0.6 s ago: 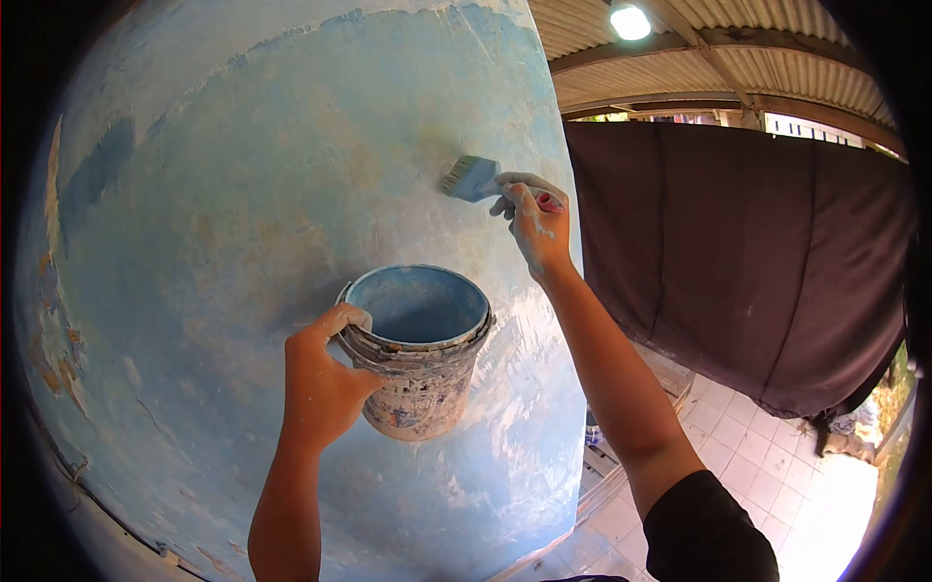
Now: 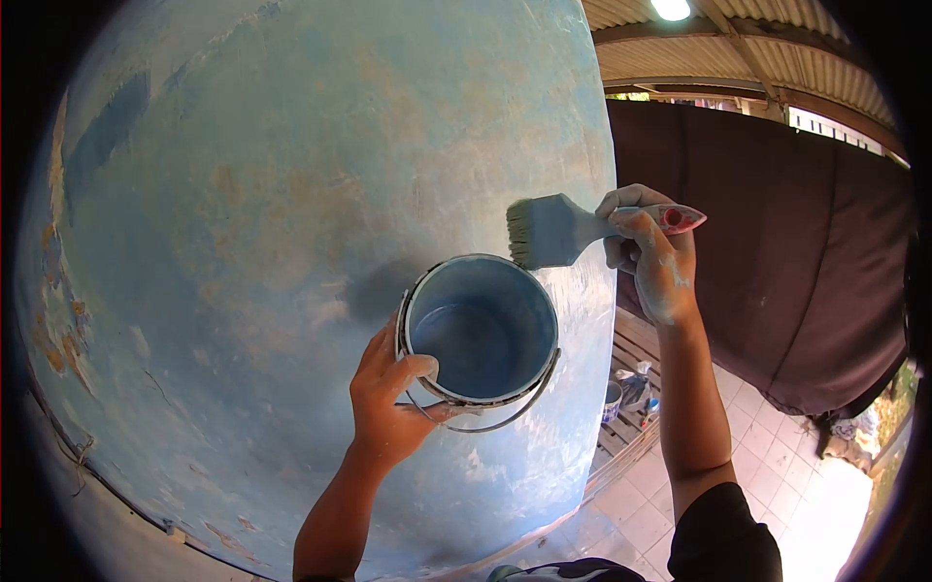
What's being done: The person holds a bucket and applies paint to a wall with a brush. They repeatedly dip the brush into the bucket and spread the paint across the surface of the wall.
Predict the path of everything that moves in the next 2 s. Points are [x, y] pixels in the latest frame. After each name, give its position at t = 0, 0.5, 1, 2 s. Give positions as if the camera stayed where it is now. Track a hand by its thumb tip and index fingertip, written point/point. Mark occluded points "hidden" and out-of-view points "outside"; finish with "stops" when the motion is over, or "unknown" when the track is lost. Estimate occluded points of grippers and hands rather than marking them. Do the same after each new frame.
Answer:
paint-stained bucket: [478, 335] [519, 351] [518, 351] [516, 301]
paintbrush with red-tipped handle: [590, 228] [562, 345] [544, 376] [587, 267]
left hand: [463, 401]/[432, 371] [506, 408]/[484, 398] [497, 399]/[490, 401] [481, 347]/[457, 301]
right hand: [617, 217]/[597, 217] [577, 355]/[568, 336] [557, 392]/[542, 378] [624, 296]/[614, 273]

